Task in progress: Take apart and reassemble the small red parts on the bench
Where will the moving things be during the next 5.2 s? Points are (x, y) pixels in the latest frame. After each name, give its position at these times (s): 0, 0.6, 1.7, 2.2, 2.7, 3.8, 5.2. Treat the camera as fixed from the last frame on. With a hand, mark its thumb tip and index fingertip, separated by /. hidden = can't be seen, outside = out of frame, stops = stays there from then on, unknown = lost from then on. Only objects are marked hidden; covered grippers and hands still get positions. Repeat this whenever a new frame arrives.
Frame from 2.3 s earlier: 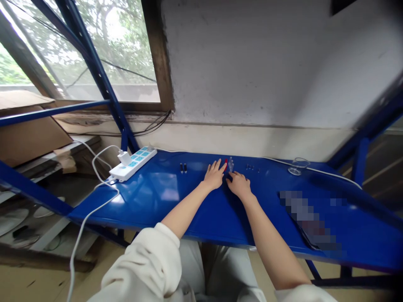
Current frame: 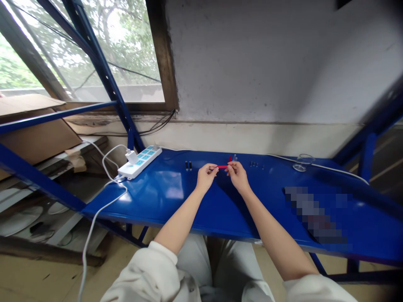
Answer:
small red part: (222, 167) (225, 170) (195, 165) stops
small red part: (230, 159) (230, 159) (230, 159) (230, 159) (230, 161) (219, 166) (217, 167)
clear plastic cap: (235, 160) (235, 160) (235, 160) (235, 160) (235, 160) (235, 160) (226, 167)
left hand: (219, 169)/(218, 166) (223, 172)/(225, 170) (193, 162)/(195, 162) (197, 162)/(199, 158) (226, 169)/(231, 156) (216, 167)/(216, 167) (213, 166)/(213, 168)
right hand: (229, 166)/(229, 164) (229, 173)/(225, 163) (227, 174)/(223, 165) (231, 174)/(227, 167) (232, 174)/(233, 167) unknown

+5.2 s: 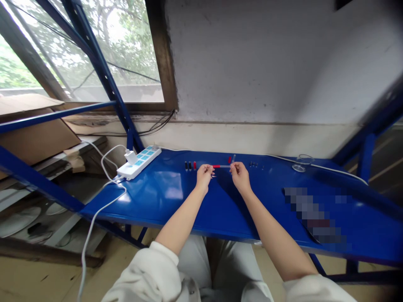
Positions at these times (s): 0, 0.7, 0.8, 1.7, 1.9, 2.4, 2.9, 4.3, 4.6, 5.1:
small red part: (216, 167) (222, 163) (223, 161) (222, 172) (225, 172) (206, 159) (200, 165) hidden (200, 164) (200, 164)
left hand: (212, 167)/(212, 168) (219, 171)/(220, 161) (220, 172)/(223, 164) (221, 173)/(223, 172) (223, 173)/(224, 171) (209, 156)/(206, 156) (202, 163)/(200, 163) (219, 156)/(222, 152) (227, 166)/(232, 153) (228, 161)/(229, 160)
right hand: (232, 165)/(231, 166) (226, 167)/(227, 166) (225, 168)/(225, 165) (227, 174)/(223, 170) (228, 173)/(223, 168) (226, 174)/(222, 167) (227, 174)/(223, 168) (233, 172)/(230, 168) stops

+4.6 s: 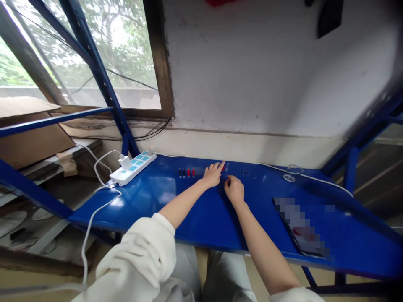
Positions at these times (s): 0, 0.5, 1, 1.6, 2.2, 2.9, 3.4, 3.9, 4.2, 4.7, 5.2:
small red part: (224, 166) (222, 168) (214, 175) (209, 173) (208, 174) (209, 177) (207, 175) (199, 174) stops
clear plastic cap: (227, 166) (227, 166) (227, 166) (222, 168) (217, 172) (213, 177) hidden hidden hidden hidden hidden
left hand: (220, 174)/(225, 161) (221, 169)/(223, 169) (212, 176)/(212, 175) (206, 175)/(205, 175) (205, 175)/(204, 174) (208, 175)/(206, 174) (194, 170)/(195, 168) (186, 169)/(188, 170) (191, 170)/(192, 170) (203, 175)/(204, 181) (200, 174)/(202, 180)
right hand: (229, 181)/(226, 177) (226, 181)/(226, 176) (220, 174)/(224, 170) (222, 173)/(221, 173) (223, 170)/(223, 172) (214, 176)/(213, 177) (206, 179)/(207, 179) (200, 177)/(200, 178) (203, 177)/(205, 173) (225, 175)/(223, 174) (226, 175)/(224, 174)

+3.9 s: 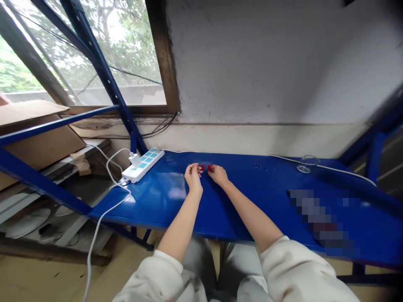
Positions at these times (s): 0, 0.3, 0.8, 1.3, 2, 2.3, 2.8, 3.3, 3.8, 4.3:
small red part: (210, 168) (210, 166) (210, 166) (210, 166) (210, 166) (210, 166) (210, 166) (210, 166) (217, 170) (224, 170)
left hand: (196, 164)/(198, 165) (201, 164)/(202, 165) (213, 170)/(214, 175) (211, 168)/(212, 174) (211, 168)/(212, 175) (210, 168)/(212, 175) (210, 168)/(212, 175) (212, 170)/(206, 157) (214, 167)/(217, 166) (221, 169)/(222, 167)
right hand: (209, 172)/(210, 172) (213, 171)/(215, 167) (236, 168)/(234, 167) (237, 168)/(235, 167) (236, 169)/(234, 167) (236, 169)/(234, 167) (236, 168)/(234, 167) (235, 169)/(233, 168) (233, 170)/(231, 168) (232, 169)/(230, 178)

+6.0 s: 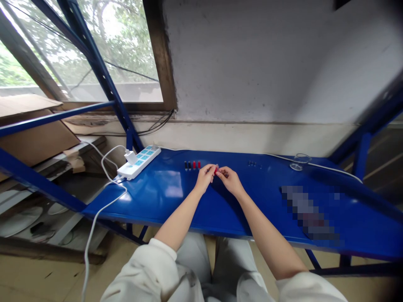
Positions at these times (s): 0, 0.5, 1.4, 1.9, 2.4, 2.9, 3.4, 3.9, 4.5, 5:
small red part: (199, 164) (199, 164) (199, 164) (199, 164) (207, 166) (216, 168) (216, 167) (216, 168) (215, 173) (215, 172)
small red part: (216, 171) (219, 170) (232, 161) stops
clear plastic cap: (217, 167) hidden hidden (235, 159) stops
left hand: (216, 166)/(219, 168) (214, 167)/(215, 168) (216, 172)/(219, 171) (215, 174)/(217, 170) (204, 170)/(199, 160) (213, 166)/(215, 165) (213, 164)/(214, 168) stops
right hand: (218, 172)/(218, 173) (219, 171)/(220, 174) (231, 162)/(232, 163) (233, 164)/(233, 164) (231, 163)/(229, 164) (224, 166)/(222, 174) (223, 167)/(222, 173) (222, 167)/(220, 175) (217, 169)/(216, 169) (214, 174)/(214, 174)

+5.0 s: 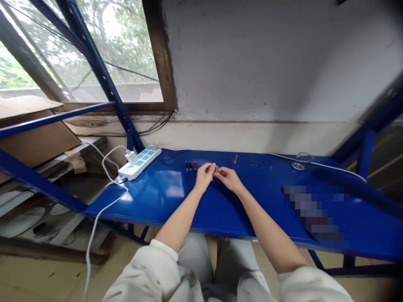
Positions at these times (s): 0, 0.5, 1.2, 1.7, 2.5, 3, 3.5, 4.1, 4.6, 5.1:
small red part: (195, 164) (195, 164) (195, 164) (195, 164) (205, 165) (213, 165) (217, 167) (216, 165) (210, 166) (224, 169)
small red part: (216, 172) (220, 169) (232, 162) stops
clear plastic cap: hidden hidden hidden hidden hidden hidden (222, 168) (220, 168) (218, 171) (236, 167)
clear plastic cap: (215, 166) hidden hidden (236, 160) stops
left hand: (215, 164)/(217, 168) (214, 167)/(215, 167) (216, 173)/(219, 173) (218, 173)/(220, 173) (198, 168)/(195, 159) (211, 164)/(213, 163) (214, 166)/(217, 164) (213, 164)/(214, 163) (212, 163)/(211, 164) (229, 171)/(227, 171)
right hand: (215, 174)/(215, 174) (219, 171)/(219, 171) (231, 165)/(232, 166) (233, 165)/(235, 167) (236, 169)/(239, 171) (225, 164)/(223, 171) (224, 164)/(223, 174) (220, 167)/(219, 166) (220, 173)/(218, 171) (237, 170)/(237, 170)

